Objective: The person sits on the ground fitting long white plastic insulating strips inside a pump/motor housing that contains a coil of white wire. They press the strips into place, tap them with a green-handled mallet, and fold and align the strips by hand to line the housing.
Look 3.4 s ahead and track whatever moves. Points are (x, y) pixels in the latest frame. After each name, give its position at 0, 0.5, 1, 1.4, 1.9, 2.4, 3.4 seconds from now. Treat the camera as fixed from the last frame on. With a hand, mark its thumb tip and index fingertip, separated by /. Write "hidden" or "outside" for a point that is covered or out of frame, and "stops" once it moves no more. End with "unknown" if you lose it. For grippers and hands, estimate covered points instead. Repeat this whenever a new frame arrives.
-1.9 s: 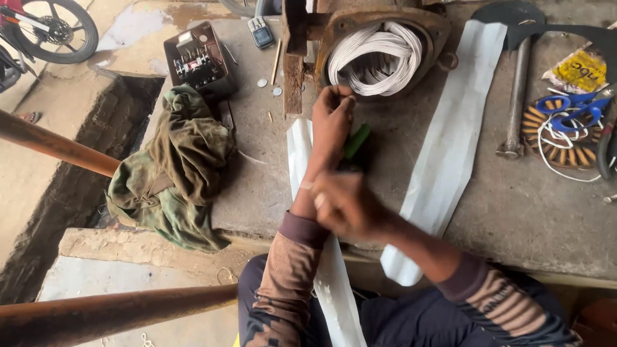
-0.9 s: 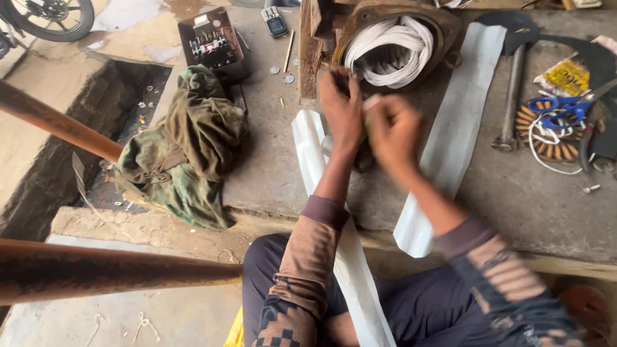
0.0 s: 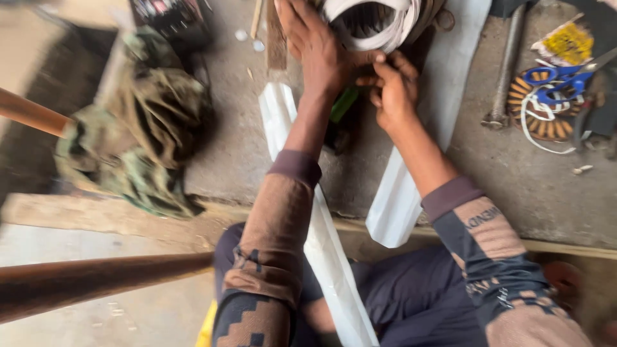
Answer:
rusty motor housing with white wire coil: (371, 21) (374, 31) (370, 35) (369, 6) outside (363, 12) (363, 15)
left hand: (382, 52)/outside (370, 32)/(334, 14) (367, 22)/(326, 15) (356, 48)/(351, 20) (366, 50)/(355, 42) (363, 55)/(349, 31) (348, 45)/(344, 40)
right hand: (378, 62)/(378, 61) (376, 48)/(376, 48) (372, 62)/(384, 47) (372, 45)/(375, 39) (374, 48)/(380, 42) (359, 55)/(371, 49) (369, 46)/(378, 39)

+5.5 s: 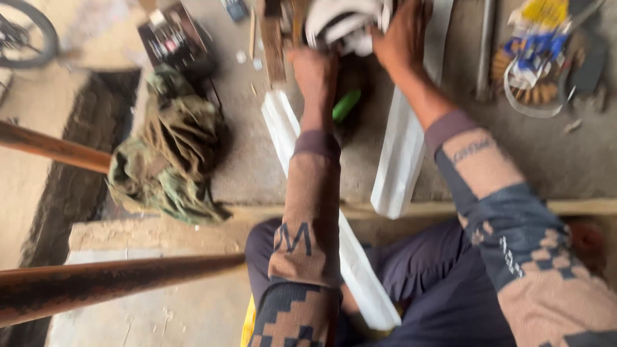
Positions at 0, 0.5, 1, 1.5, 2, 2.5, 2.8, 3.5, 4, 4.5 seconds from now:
rusty motor housing with white wire coil: (349, 23) (348, 24) (347, 35) (344, 37) (350, 31) (348, 17) (349, 14) (349, 19) (350, 22) (353, 18)
left hand: (340, 44)/(302, 56) (338, 45)/(305, 58) (335, 42)/(308, 59) (333, 43)/(306, 59) (331, 43)/(305, 60) (350, 60)/(331, 34) (353, 47)/(349, 44) (352, 51)/(338, 54) (340, 50)/(342, 43) (333, 52)/(329, 53)
right hand: (359, 22)/outside (356, 29)/outside (372, 19)/outside (360, 23)/(355, 20) (356, 32)/(354, 36) (352, 56)/(356, 31) (358, 48)/(367, 38) (359, 47)/(370, 37) (366, 49)/(380, 36) (384, 31)/(406, 19)

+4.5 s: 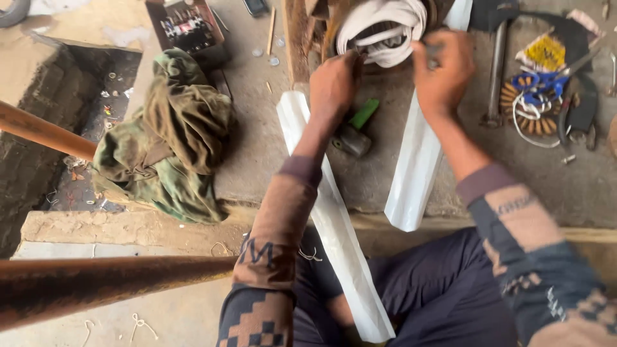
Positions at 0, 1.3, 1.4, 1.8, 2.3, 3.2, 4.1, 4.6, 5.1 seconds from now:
rusty motor housing with white wire coil: (382, 31) (375, 37) (374, 35) (377, 32) (372, 40) (377, 45) (375, 51) (378, 42) (379, 47)
left hand: (357, 60)/(352, 61) (362, 51)/(353, 81) (361, 51)/(354, 82) (359, 52)/(350, 80) (359, 50)/(351, 79) (373, 58)/(346, 78) (367, 57)/(351, 79) (369, 55)/(354, 81) (361, 67)/(350, 81)
right hand: (411, 48)/(434, 40) (376, 63)/(386, 61) (372, 60)/(388, 62) (374, 66)/(378, 58) (375, 63)/(379, 64) (393, 51)/(440, 29) (400, 50)/(434, 28) (394, 33)/(385, 36) (389, 51)/(389, 53)

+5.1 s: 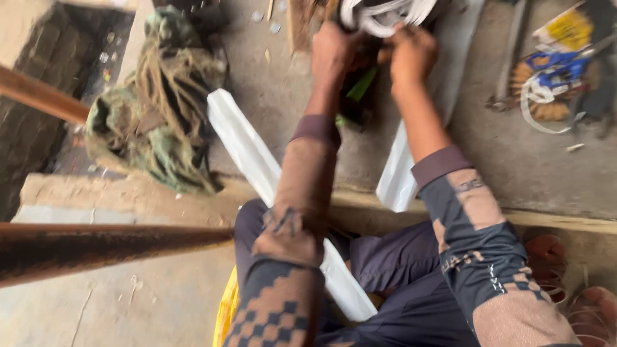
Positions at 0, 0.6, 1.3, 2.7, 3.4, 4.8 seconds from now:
rusty motor housing with white wire coil: (386, 14) outside outside (378, 12) (364, 25) (376, 11)
left hand: (366, 36)/(353, 52) (380, 28)/(368, 20) (373, 19)/(364, 28) (366, 24)/(353, 46) (370, 32)/(346, 49) (383, 25)/(368, 24)
right hand: (397, 20)/(397, 22) (383, 27)/(398, 18) (388, 14)/(403, 12) (382, 37)/(384, 24) (388, 50)/(382, 20) (388, 28)/(396, 25)

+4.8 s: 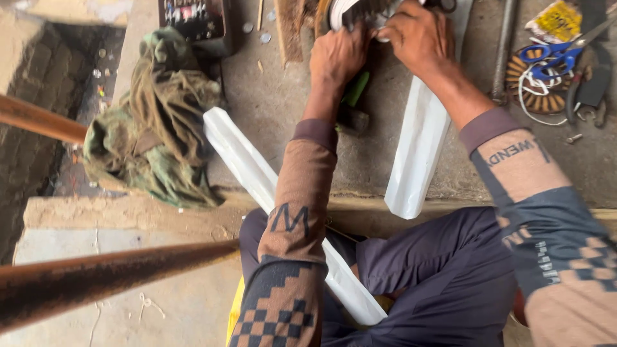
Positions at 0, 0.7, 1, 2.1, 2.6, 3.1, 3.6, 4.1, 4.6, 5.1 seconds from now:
green-handled mallet: (353, 102) (347, 105) (382, 105) (397, 72) (462, 69) (437, 69) (372, 32) (374, 22) (397, 29) (441, 75)
rusty motor housing with white wire coil: (366, 13) outside outside outside outside (373, 9) (373, 8) (376, 8) (373, 1) (373, 12)
left hand: (375, 28)/(359, 26) (350, 40)/outside (364, 37)/outside (358, 35)/outside (327, 41)/outside (316, 42)/outside (316, 38)/outside (313, 39)/outside (308, 37)/outside (319, 39)/outside
right hand: (379, 30)/(388, 26) (363, 103)/(348, 80) (400, 109)/(406, 89) (408, 65)/(425, 57) (408, 62)/(406, 62) (394, 58)/(375, 63) (360, 47)/(354, 70) (363, 49)/(366, 64) (401, 64)/(419, 61) (449, 94)/(465, 81)

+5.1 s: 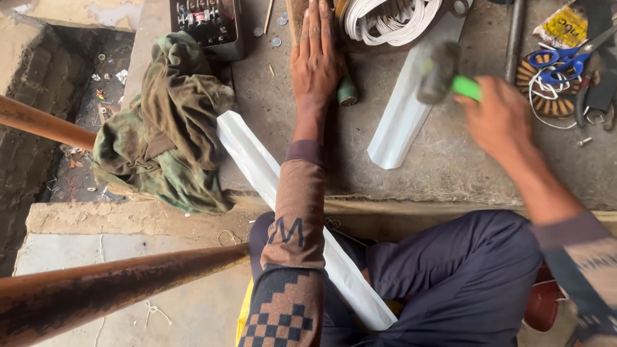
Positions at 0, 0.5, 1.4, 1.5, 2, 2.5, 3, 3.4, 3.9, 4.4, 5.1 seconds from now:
green-handled mallet: (451, 80) (496, 125) stops
long white plastic insulating strip: (413, 89) (413, 89) (415, 206) (419, 238) (445, 265) (446, 306) (440, 325) (433, 331) (429, 326) (407, 296) (406, 275)
rusty motor housing with white wire coil: (388, 18) (412, 22) (412, 22) (412, 22) (412, 22) (412, 22) (412, 22) (412, 22) (412, 22) (412, 22) hidden
left hand: (330, 44)/(319, 4) (398, 159)/(383, 106) (394, 254)/(370, 225) (405, 229)/(394, 212) (414, 217)/(411, 201) (366, 230)/(384, 207) (349, 231)/(357, 209) (332, 228)/(351, 213) (329, 212)/(341, 213) (290, 177)/(299, 177) (260, 166)/(267, 160)
right hand: (460, 99)/(475, 86) (452, 193)/(467, 179) (426, 259)/(413, 238) (437, 287)/(419, 262) (498, 312)/(519, 272) (406, 289)/(413, 235) (399, 309)/(394, 254) (384, 301)/(386, 258) (398, 298)/(396, 267) (394, 309)/(397, 276) outside

